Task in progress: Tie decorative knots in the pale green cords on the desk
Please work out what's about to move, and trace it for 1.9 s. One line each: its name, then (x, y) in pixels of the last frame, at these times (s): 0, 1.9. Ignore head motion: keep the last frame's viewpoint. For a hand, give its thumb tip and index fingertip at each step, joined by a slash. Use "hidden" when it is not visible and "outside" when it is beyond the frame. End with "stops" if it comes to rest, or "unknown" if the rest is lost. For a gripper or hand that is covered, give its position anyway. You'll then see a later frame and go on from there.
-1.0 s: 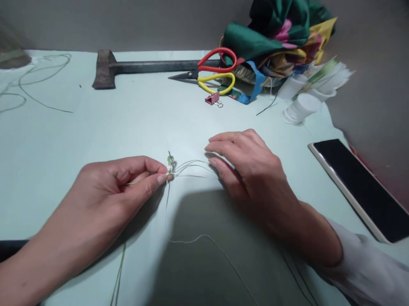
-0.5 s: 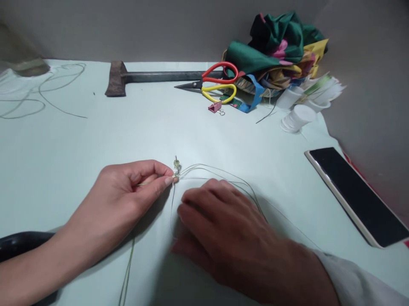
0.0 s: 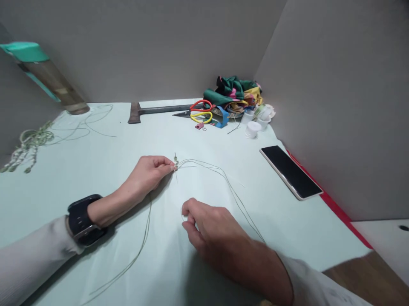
right hand: (191, 221)/(187, 225) (217, 168)/(214, 174)

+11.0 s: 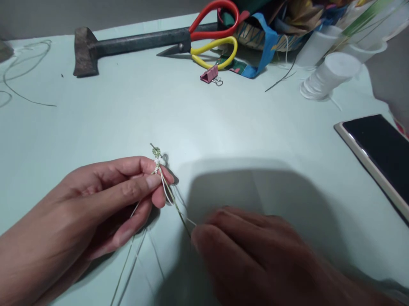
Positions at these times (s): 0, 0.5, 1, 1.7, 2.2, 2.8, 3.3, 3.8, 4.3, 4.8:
left hand: (153, 168)/(164, 156) (159, 183)/(158, 173) (169, 180)/(168, 174) (162, 188)/(156, 191) (165, 182)/(157, 181) (165, 180)/(155, 193) (167, 176)/(155, 192) (176, 184)/(158, 203) (170, 183)/(158, 199) (169, 179)/(160, 200)
right hand: (218, 250)/(215, 283) (210, 261)/(194, 262) unknown

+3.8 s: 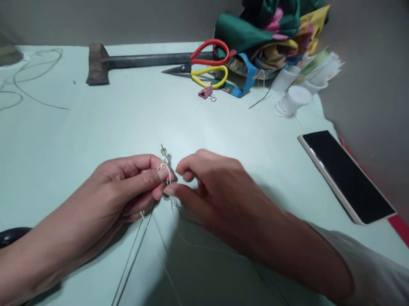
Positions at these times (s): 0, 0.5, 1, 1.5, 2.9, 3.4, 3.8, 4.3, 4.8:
left hand: (184, 174)/(168, 190) (178, 174)/(165, 189) (178, 171)/(167, 190) (173, 187)/(160, 196) unknown
right hand: (173, 184)/(181, 189) (176, 177)/(179, 191) (196, 171)/(191, 174) (182, 180)/(183, 185) (198, 170)/(194, 176) (177, 192)/(180, 202) (177, 212)/(185, 226) (182, 173)/(186, 189) (180, 176)/(183, 192)

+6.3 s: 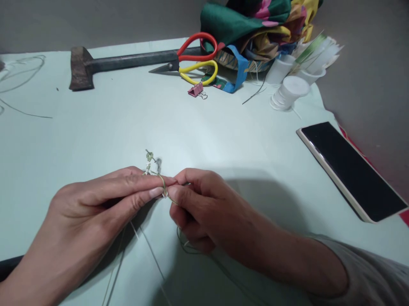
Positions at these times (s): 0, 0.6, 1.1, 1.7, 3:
pale green knotted cords: (158, 178) (159, 181) (156, 181) (152, 183) (148, 185)
left hand: (161, 188)/(164, 185) (161, 189)/(158, 183) (159, 192)/(158, 203) (150, 192)/(153, 197) (146, 175)/(129, 194)
right hand: (166, 189)/(176, 202) (157, 194)/(170, 189) (158, 215)/(170, 215) (184, 215)/(165, 214) (197, 245)/(183, 243)

